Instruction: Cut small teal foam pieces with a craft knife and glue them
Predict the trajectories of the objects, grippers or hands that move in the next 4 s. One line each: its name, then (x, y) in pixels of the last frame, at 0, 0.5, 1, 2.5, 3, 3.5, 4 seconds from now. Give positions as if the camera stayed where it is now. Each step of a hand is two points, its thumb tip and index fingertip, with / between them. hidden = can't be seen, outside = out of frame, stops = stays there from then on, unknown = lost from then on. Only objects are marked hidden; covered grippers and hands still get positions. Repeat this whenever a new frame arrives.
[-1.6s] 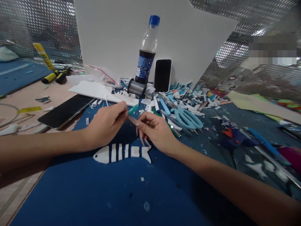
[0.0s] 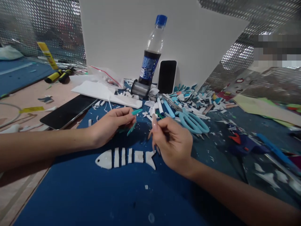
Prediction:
left hand: (136, 115)/(130, 122) (137, 116)/(132, 125) (136, 116)/(131, 125) (138, 117)/(131, 125) (139, 119)/(134, 126) (131, 113)/(122, 124) (135, 113)/(126, 123)
right hand: (153, 123)/(155, 138) (151, 125)/(153, 138) (151, 125)/(154, 138) (150, 127)/(153, 140) (147, 128)/(149, 140) (144, 124)/(147, 136) (138, 129)/(143, 137)

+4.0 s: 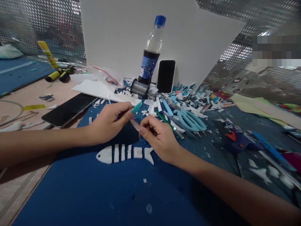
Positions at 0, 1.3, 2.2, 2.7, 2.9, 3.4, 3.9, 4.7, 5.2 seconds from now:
left hand: (134, 111)/(126, 121) (138, 127)/(132, 125) (132, 110)/(126, 116) (135, 110)/(131, 120) (134, 109)/(131, 121) (134, 110)/(130, 119) (135, 109)/(130, 121) (138, 125)/(135, 122) (137, 126)/(137, 125)
right hand: (137, 126)/(142, 134) (150, 114)/(150, 126) (153, 113)/(152, 125) (153, 119)/(151, 131) (152, 118)/(151, 129) (154, 118)/(153, 130) (153, 118)/(152, 130) (157, 116)/(157, 130) (157, 116)/(157, 130)

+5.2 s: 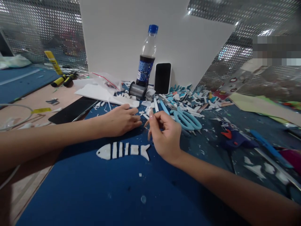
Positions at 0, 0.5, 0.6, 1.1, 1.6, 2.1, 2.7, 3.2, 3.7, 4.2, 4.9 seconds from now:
left hand: (134, 126)/(135, 125) (136, 125)/(134, 123) (136, 125)/(134, 125) (134, 125)/(132, 125) (135, 125)/(133, 124) (137, 125)/(135, 125) (136, 115)/(130, 121) (135, 114)/(131, 120) (135, 115)/(134, 121) stops
right hand: (150, 115)/(151, 128) (157, 109)/(156, 122) (161, 106)/(160, 119) (160, 106)/(159, 120) (157, 106)/(156, 121) (157, 110)/(157, 123) (156, 117)/(155, 127) (152, 118)/(152, 128) (150, 120)/(149, 128) stops

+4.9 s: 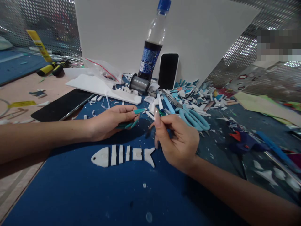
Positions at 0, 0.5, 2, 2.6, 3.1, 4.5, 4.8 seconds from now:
right hand: (156, 122)/(156, 130) (154, 122)/(154, 134) (153, 109)/(153, 121) (156, 116)/(157, 129) stops

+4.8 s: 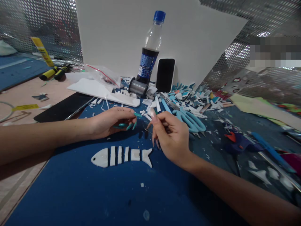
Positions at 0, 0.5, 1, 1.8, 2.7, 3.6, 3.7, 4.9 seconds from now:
right hand: (153, 117)/(153, 130) (153, 117)/(153, 130) (153, 118)/(154, 130) (152, 118)/(154, 130) (147, 114)/(149, 126) (152, 112)/(152, 125) stops

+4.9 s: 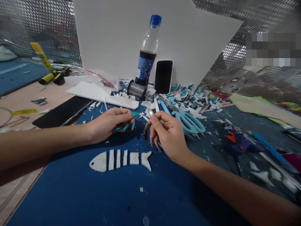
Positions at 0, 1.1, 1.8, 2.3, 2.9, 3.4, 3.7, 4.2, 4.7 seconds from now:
left hand: (136, 114)/(131, 124) (136, 116)/(130, 121) (135, 114)/(127, 120) (136, 116)/(129, 122) (137, 115)/(130, 119) (136, 113)/(129, 119) (135, 114)/(131, 118) (134, 112)/(132, 116) (137, 113)/(130, 121)
right hand: (150, 114)/(151, 127) (147, 117)/(150, 131) (143, 120)/(147, 133) (140, 121)/(144, 133) (136, 123)/(141, 132) (139, 120)/(142, 132) (140, 120)/(143, 132) (140, 119)/(144, 130) (144, 117)/(145, 128)

